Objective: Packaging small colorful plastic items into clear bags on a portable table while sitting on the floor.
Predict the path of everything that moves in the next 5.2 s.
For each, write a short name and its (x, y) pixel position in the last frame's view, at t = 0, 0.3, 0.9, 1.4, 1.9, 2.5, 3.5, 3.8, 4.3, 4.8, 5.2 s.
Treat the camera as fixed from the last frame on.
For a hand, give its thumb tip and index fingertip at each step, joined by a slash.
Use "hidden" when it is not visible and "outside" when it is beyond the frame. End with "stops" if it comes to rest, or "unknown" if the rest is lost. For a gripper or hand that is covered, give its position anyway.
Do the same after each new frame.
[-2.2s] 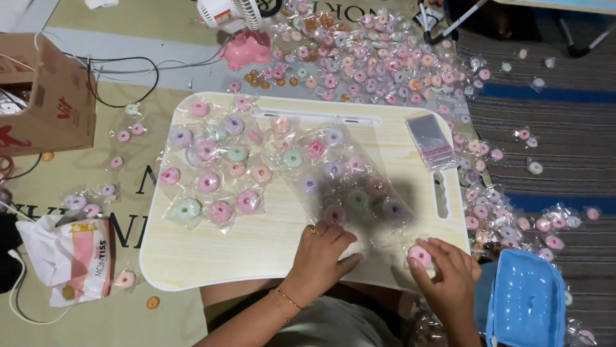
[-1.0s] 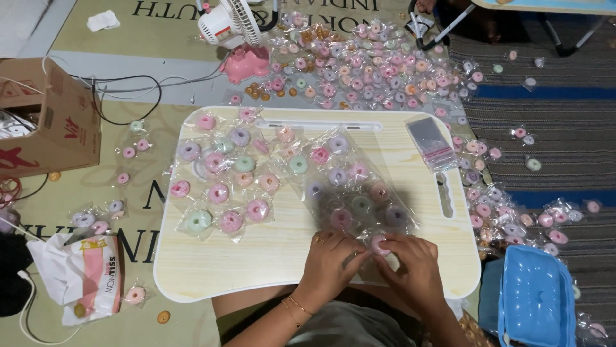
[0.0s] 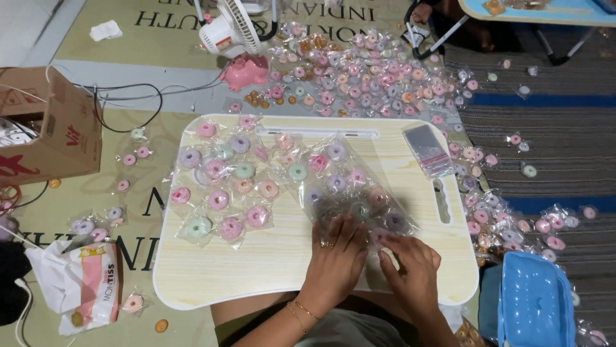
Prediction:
wrapped pink toy donut: (379, 237) (382, 238) (381, 236) (381, 232) (379, 240) (365, 237) stops
wrapped pink toy donut: (231, 228) (231, 228) (231, 228) (231, 228) (231, 228) (231, 228) (225, 234) (224, 230) (345, 271) (392, 254) (382, 265)
clear bag filled with toy donuts: (350, 193) (351, 191) (351, 194) (350, 192) (350, 194) (350, 194) (341, 200) stops
left hand: (366, 254)/(362, 224) (365, 252)/(363, 225) (367, 252)/(362, 224) (370, 254)/(362, 222) (369, 253)/(360, 219) (369, 254)/(358, 219) (245, 249)/(223, 217) (236, 241)/(226, 218) (331, 270)/(343, 248) (350, 273)/(346, 241) (349, 264)/(345, 259)
right hand: (379, 257)/(381, 243) (398, 254)/(405, 240) (372, 262)/(379, 241) (370, 258)/(377, 241) (375, 259)/(381, 249) (384, 253)/(389, 242) (421, 237)/(424, 230) (419, 234)/(421, 229) (368, 274)/(363, 247) (404, 266)/(399, 250) (397, 270)/(391, 261)

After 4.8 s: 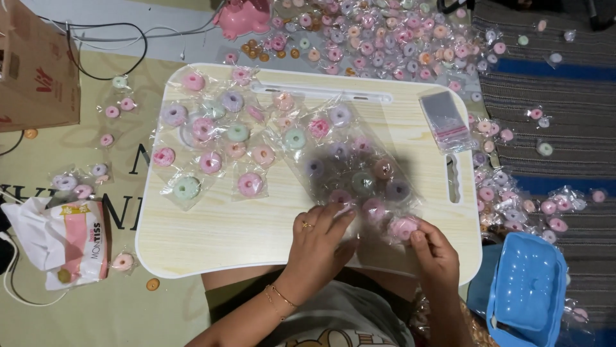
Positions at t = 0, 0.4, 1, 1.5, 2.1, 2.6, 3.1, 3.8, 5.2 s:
wrapped pink toy donut: (374, 209) (374, 209) (374, 209) (374, 209) (370, 228) (371, 220) (364, 233) (363, 225) hidden
wrapped pink toy donut: (403, 227) (390, 239) (369, 222) (350, 222) (347, 237) (341, 226) (341, 238) (341, 227) hidden
clear bag filled with toy donuts: (350, 168) (352, 165) (353, 165) (354, 167) (356, 184) (362, 187) (357, 190) (358, 185) (478, 168)
left hand: (356, 244)/(354, 210) (355, 235)/(352, 229) (359, 232)/(354, 226) (354, 262)/(357, 224) (345, 261)/(348, 244) (334, 251)/(341, 237) (334, 273)/(333, 266) (332, 238)/(319, 203) (373, 226)/(376, 200)
right hand: (413, 240)/(408, 222) (405, 243)/(398, 233) (385, 227)/(379, 215) (411, 218)/(414, 213) (424, 243)/(417, 229) (429, 235)/(435, 228) (414, 262)/(416, 258) (400, 235)/(396, 229) (528, 198)/(503, 177)

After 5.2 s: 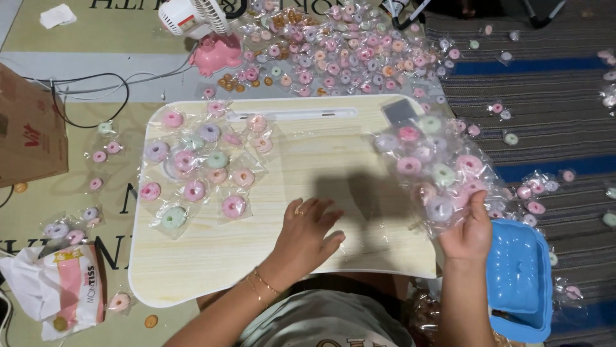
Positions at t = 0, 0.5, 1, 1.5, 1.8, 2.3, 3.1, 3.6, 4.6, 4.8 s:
clear bag filled with toy donuts: (435, 169) (450, 183) (423, 136) (423, 147) (427, 159) (425, 143) (411, 126) (406, 128) (402, 137) (402, 136)
stack of small clear bags: (401, 115) (412, 117) (401, 110) (390, 103) (398, 108) (385, 76) (307, 236) (316, 245) (271, 212) (271, 212)
left hand: (343, 236)/(343, 211) (406, 115)/(382, 87) (337, 69)/(336, 56) (384, 104)/(374, 97) (392, 119)/(386, 104) (369, 69)/(365, 68) (286, 223)/(283, 221) (294, 232)/(293, 231) (415, 191)/(422, 166) (418, 190)/(423, 163)
right hand: (486, 191)/(462, 174) (495, 213)/(473, 205) (462, 161)/(445, 157) (462, 171)/(456, 179) (465, 211)/(452, 207) (456, 189)/(455, 191) (482, 205)/(484, 193) (393, 150)/(405, 124) (444, 212)/(441, 202) (434, 196)/(440, 176)

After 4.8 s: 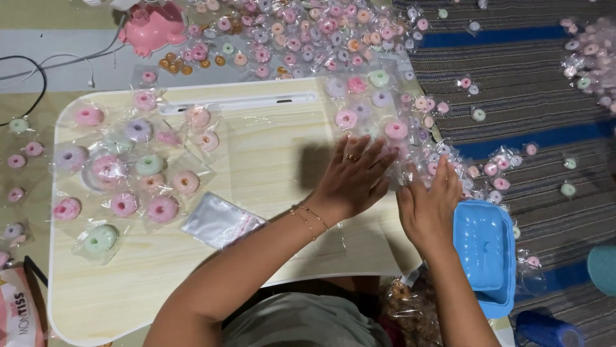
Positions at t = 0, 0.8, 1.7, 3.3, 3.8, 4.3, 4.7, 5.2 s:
stack of small clear bags: (221, 223) (221, 223) (221, 223) (221, 223) (207, 227) (212, 289) (414, 240) (407, 272)
large empty clear bag: (281, 173) (281, 173) (281, 173) (281, 173) (281, 173) (281, 173) (291, 203) (291, 216)
left hand: (387, 183)/(392, 153) (365, 187)/(378, 148) (362, 184)/(374, 151) (549, 300)/(537, 258) unknown
right hand: (404, 188)/(409, 166) (401, 178)/(405, 170) (389, 199)/(405, 170) (307, 254)/(309, 224) (230, 235)/(235, 198) (282, 238)/(278, 222) (420, 231)/(455, 201) (354, 279)/(327, 235)

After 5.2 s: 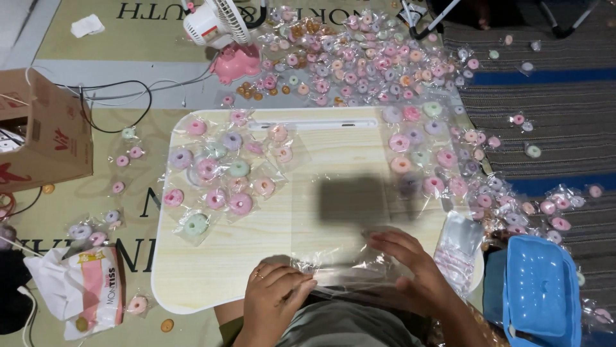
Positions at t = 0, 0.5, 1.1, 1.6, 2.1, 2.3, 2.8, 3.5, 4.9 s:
large empty clear bag: (339, 222) (339, 225) (392, 272) (371, 255) (335, 239) (326, 234) (325, 237) (328, 225) (334, 219)
left hand: (315, 283)/(310, 278) (332, 285)/(329, 275) (313, 289)/(307, 281) (312, 286)/(319, 282) (281, 269)/(288, 258) (279, 266)/(289, 259) (276, 264)/(277, 247) (269, 260)/(267, 234) (334, 291)/(321, 275)
right hand: (397, 282)/(370, 244) (362, 295)/(350, 276) (490, 263)/(489, 257) (436, 235)/(432, 220) (397, 249)/(409, 258) (405, 243)/(382, 240) (406, 248)/(391, 247) (410, 235)/(379, 215) (404, 315)/(415, 328)

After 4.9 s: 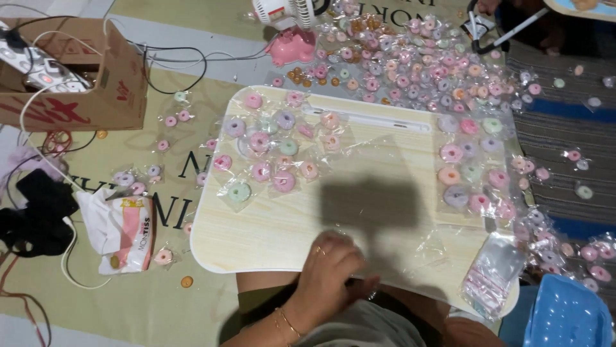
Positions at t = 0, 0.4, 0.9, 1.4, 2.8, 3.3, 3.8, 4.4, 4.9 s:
wrapped mint green toy donut: (239, 192) (239, 192) (239, 192) (239, 192) (239, 192) (239, 192) (239, 192) (244, 204) (333, 221)
left hand: (372, 286)/(362, 267) (375, 296)/(356, 305) (374, 328)/(365, 297) (405, 303)/(384, 298) (406, 341)/(380, 336) unknown
right hand: (434, 327)/(443, 341) (414, 308)/(416, 314) (412, 289)/(409, 300) (394, 320)/(398, 321) (485, 308)/(480, 310) (370, 320)/(370, 311) unknown

